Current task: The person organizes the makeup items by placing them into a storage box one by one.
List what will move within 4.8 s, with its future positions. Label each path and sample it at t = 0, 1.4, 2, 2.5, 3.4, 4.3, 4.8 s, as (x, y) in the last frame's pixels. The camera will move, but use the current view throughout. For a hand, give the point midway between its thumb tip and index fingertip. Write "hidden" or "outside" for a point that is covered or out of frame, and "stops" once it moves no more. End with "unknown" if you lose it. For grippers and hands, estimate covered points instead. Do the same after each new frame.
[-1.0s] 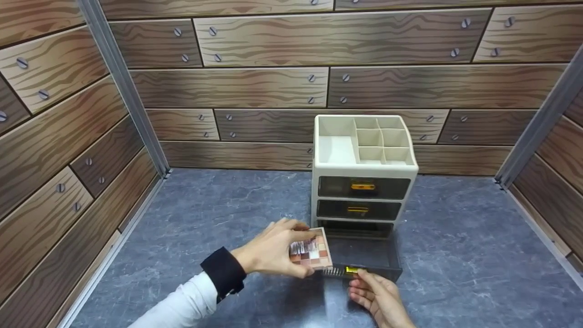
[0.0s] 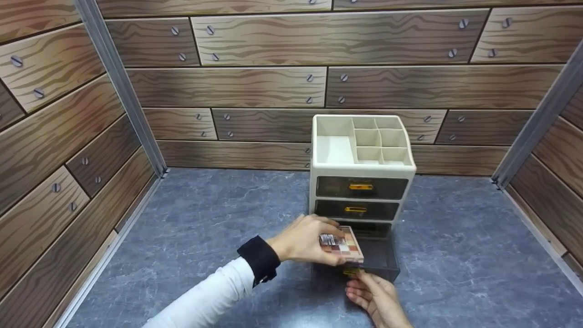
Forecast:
square eyeshadow palette: (341, 245) (354, 248) (354, 247) (351, 247) (337, 246) stops
left hand: (351, 250) (363, 252) (355, 252) (356, 241) (328, 160) (330, 143) (327, 150)

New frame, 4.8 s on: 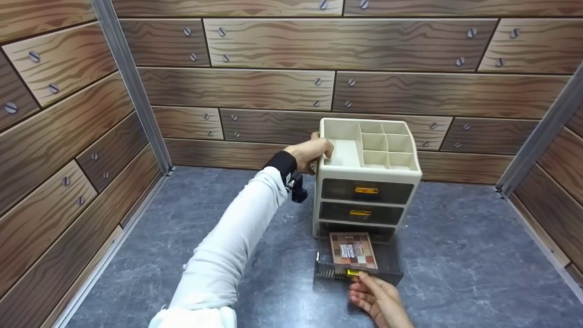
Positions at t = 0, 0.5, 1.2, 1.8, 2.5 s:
smoky translucent drawer with yellow handle: (358, 260) (358, 260) (357, 247) (356, 237) hidden
right hand: (363, 277) (364, 276) (363, 257) (362, 242) unknown

